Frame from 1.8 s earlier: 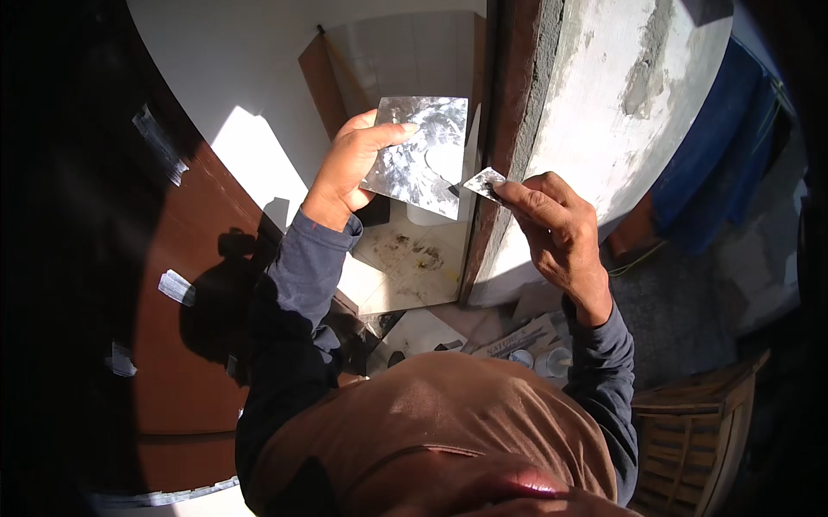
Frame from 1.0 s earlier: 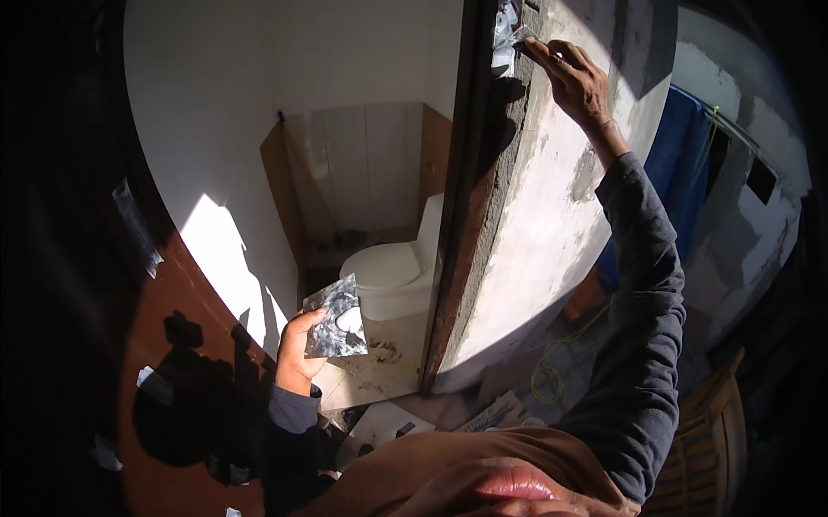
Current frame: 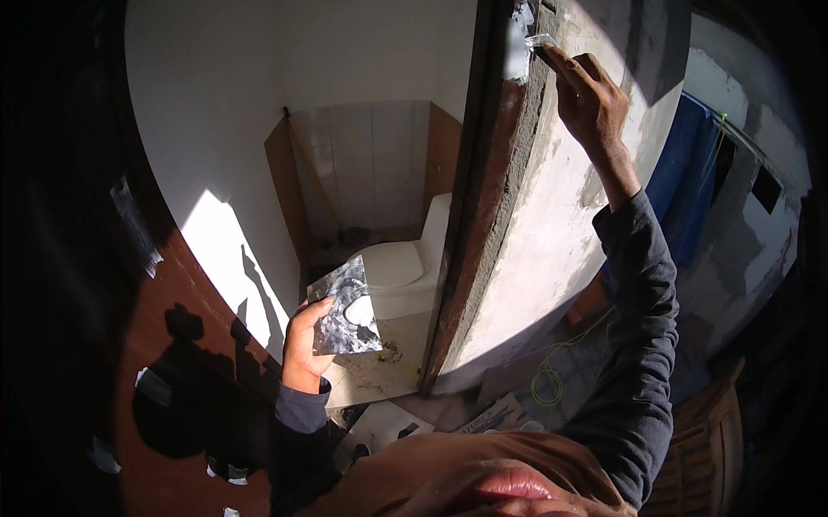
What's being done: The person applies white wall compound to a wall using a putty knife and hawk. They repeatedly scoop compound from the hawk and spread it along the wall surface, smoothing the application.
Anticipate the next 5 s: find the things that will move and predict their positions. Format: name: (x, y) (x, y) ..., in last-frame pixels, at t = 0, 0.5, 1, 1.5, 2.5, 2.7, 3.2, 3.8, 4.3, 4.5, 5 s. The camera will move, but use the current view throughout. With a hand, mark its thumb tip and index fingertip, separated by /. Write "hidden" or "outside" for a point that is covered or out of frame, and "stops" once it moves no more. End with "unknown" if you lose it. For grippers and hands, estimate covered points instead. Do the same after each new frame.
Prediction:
square metal hawk plate: (345, 309) (345, 306) (347, 310) (358, 308) (333, 317) (334, 343) (303, 360) (304, 360) stops
small putty knife: (538, 45) (474, 30) (508, 45) (481, 247) (484, 277) (503, 205) (499, 132) (499, 129) (484, 115) (500, 123) (475, 121)
left hand: (325, 303)/(331, 291) (327, 298)/(337, 284) (328, 299)/(340, 288) (338, 295)/(352, 279) (314, 306)/(320, 294) (316, 333)/(324, 326) (289, 354)/(295, 350) (292, 352)/(299, 350) (294, 351)/(301, 349) stops
right hand: (558, 70)/(547, 46) (473, 69)/(479, 56) (503, 81)/(513, 55) (505, 272)/(493, 248) (476, 300)/(476, 277) (494, 226)/(499, 204) (475, 151)/(506, 142) (482, 143)/(495, 144) (480, 133)/(489, 135) (487, 140)/(498, 140) (468, 134)/(489, 127)

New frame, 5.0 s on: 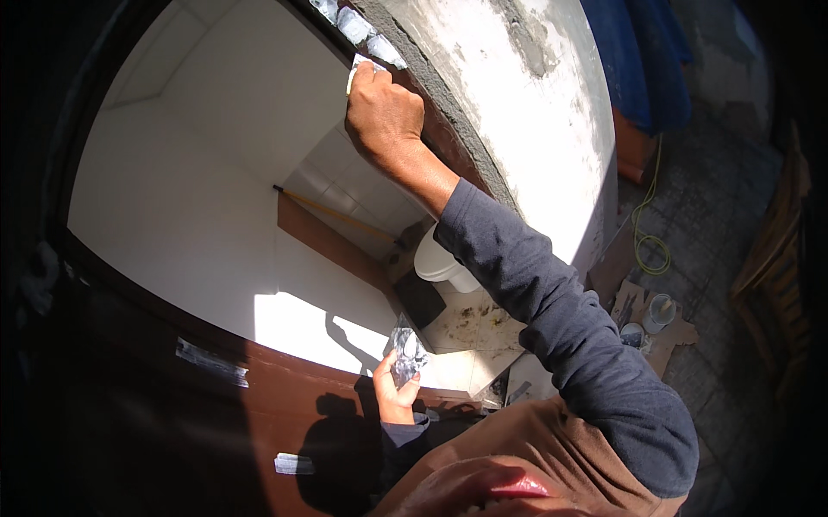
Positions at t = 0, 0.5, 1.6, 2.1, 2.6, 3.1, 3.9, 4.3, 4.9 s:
square metal hawk plate: (408, 352) (408, 350) (411, 350) (412, 351) (412, 351) (412, 349) (408, 349) (410, 341) (409, 295)
small putty knife: (360, 70) (372, 60) (402, 90) (391, 108) (407, 111) (401, 114) (398, 105) (437, 147) (451, 284)
left hand: (392, 351)/(398, 345) (392, 351)/(398, 341) (397, 350)/(403, 341) (397, 350)/(404, 342) (397, 350)/(403, 344) (397, 349)/(405, 342) (393, 349)/(399, 342) (394, 341)/(400, 332) (395, 286)/(397, 267)
right hand: (364, 83)/(375, 64) (372, 82)/(385, 74) (388, 119)/(411, 91) (380, 136)/(405, 104) (394, 133)/(422, 104) (391, 144)/(416, 116) (410, 129)/(408, 105) (451, 158)/(439, 141) (491, 272)/(440, 280)

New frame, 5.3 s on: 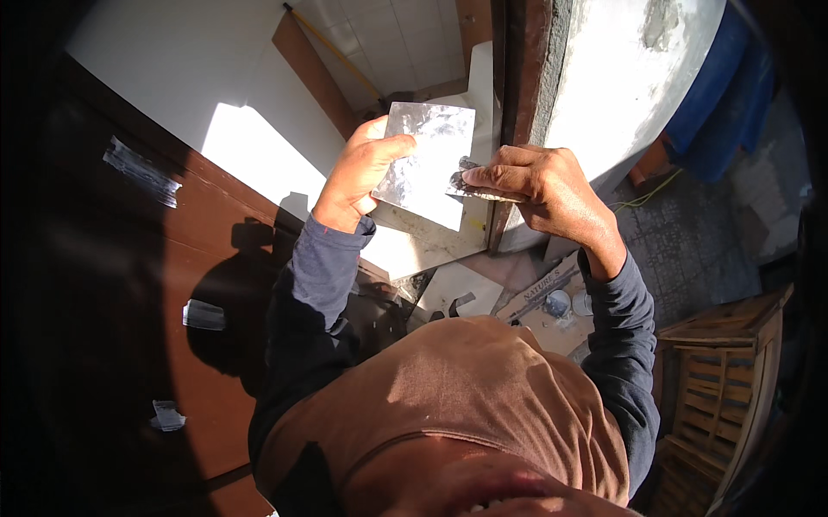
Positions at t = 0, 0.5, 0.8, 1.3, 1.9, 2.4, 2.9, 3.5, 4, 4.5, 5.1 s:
square metal hawk plate: (427, 162) (394, 197) (376, 220) (379, 218) (382, 221) (385, 219) (384, 220) (385, 222) (392, 221) (397, 206) (388, 212)
small putty knife: (471, 182) (547, 25) (527, 7) outside (526, 25) (518, 28) (523, 17) (525, 6) (513, 47) (518, 15) (510, 7)
left hand: (412, 140)/(423, 122) (383, 206)/(387, 190) (360, 211)/(368, 208) (366, 208)/(374, 205) (369, 209)/(377, 206) (371, 208)/(379, 206) (368, 211)/(375, 214) (373, 212)/(381, 210) (378, 212)/(389, 209) (381, 196)/(392, 193) (372, 203)/(384, 199)
right hand: (523, 199)/(481, 179) (528, 43)/(557, 25) (495, 16)/(528, 6) (488, 12)/(525, 2) (499, 31)/(531, 26) (490, 35)/(522, 30) (495, 20)/(527, 19) (523, 33)/(532, 8) (514, 79)/(517, 51) (493, 24)/(537, 11) (486, 24)/(520, 9)

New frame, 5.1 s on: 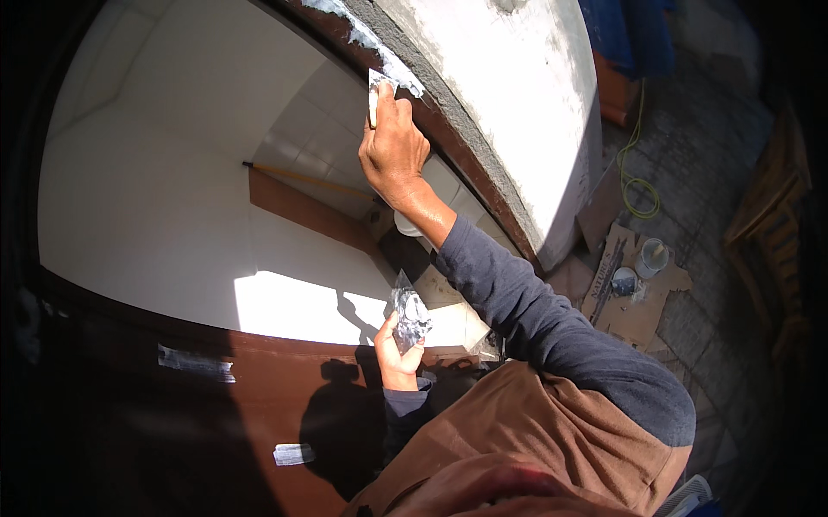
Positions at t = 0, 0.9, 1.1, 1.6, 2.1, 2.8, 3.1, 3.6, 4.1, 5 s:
square metal hawk plate: (409, 313) (412, 320) (411, 321) (409, 321) (410, 312) (411, 251) (411, 247) (413, 241) (391, 244) (409, 308)
small putty knife: (378, 89) (414, 116) (433, 115) (394, 95) (375, 96) (454, 233) (445, 249) (449, 235) (443, 241) (421, 120)
left hand: (392, 313)/(400, 304) (395, 322)/(403, 313) (395, 322)/(403, 314) (390, 324)/(399, 313) (392, 314)/(400, 304) (390, 244)/(392, 227) (392, 243)/(388, 225) (420, 265)/(401, 239) (373, 240)/(371, 224) (394, 307)/(395, 298)
right hand: (372, 120)/(386, 85) (402, 137)/(424, 109) (418, 134)/(443, 113) (388, 112)/(403, 92) (384, 115)/(384, 95) (492, 225)/(460, 229) (480, 239)/(449, 241) (477, 240)/(445, 230) (475, 241)/(443, 238) (412, 148)/(426, 119)

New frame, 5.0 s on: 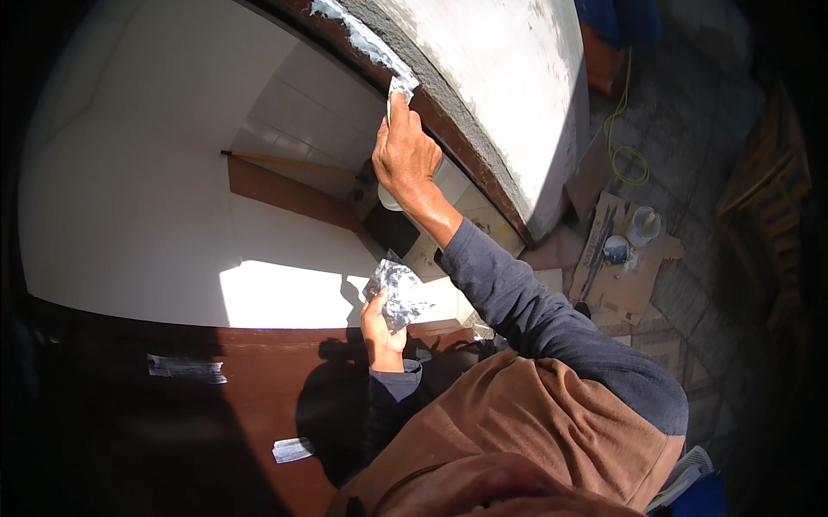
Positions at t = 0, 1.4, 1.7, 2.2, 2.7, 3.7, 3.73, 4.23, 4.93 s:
square metal hawk plate: (397, 291) (401, 290) (399, 288) (401, 283) (398, 283) (400, 284) (400, 285) (398, 279) (398, 244)
small putty knife: (399, 93) (429, 124) (440, 134) (407, 108) (419, 119) (377, 81) (370, 85) (395, 92) (444, 193)
left hand: (382, 291)/(383, 281) (383, 288)/(386, 278) (383, 287)/(387, 275) (383, 281)/(388, 272) (381, 280)/(386, 272) (379, 284)/(384, 279) (379, 284)/(384, 279) (382, 278)/(387, 271) (375, 246)/(383, 232)
right hand: (390, 123)/(404, 91) (422, 150)/(436, 121) (432, 152)/(448, 130) (403, 129)/(413, 105) (411, 134)/(423, 114) (371, 107)/(377, 98) (377, 113)/(381, 101) (424, 114)/(408, 94) (475, 214)/(447, 192)

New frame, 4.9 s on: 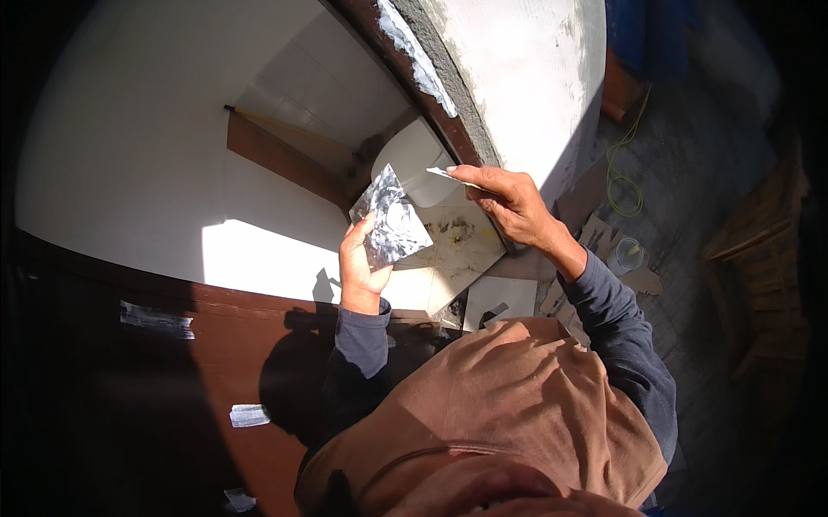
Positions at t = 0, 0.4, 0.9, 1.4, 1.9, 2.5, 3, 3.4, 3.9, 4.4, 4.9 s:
square metal hawk plate: (391, 220) (422, 201) (425, 190) (389, 196) (399, 225) (395, 228) (398, 227) (401, 225) (392, 227) (405, 217) (407, 218)
small putty knife: (448, 174) (491, 199) (468, 211) (462, 143) (451, 139) (435, 106) (431, 102) (428, 97) (414, 107) (454, 134) (450, 122)
left hand: (367, 217)/(378, 205) (401, 193)/(408, 179) (410, 175)/(419, 164) (382, 188)/(390, 189) (404, 230)/(409, 223) (403, 214)/(410, 213) (401, 212)/(406, 213) stops
right hand: (473, 200)/(451, 174) (519, 216)/(488, 200) (497, 227)/(474, 208) (447, 170)/(466, 143) (444, 167)/(459, 138) (424, 139)/(445, 107) (419, 128)/(437, 105) (419, 127)/(439, 95) (413, 142)/(423, 108) (438, 152)/(457, 123) (438, 143)/(452, 123)

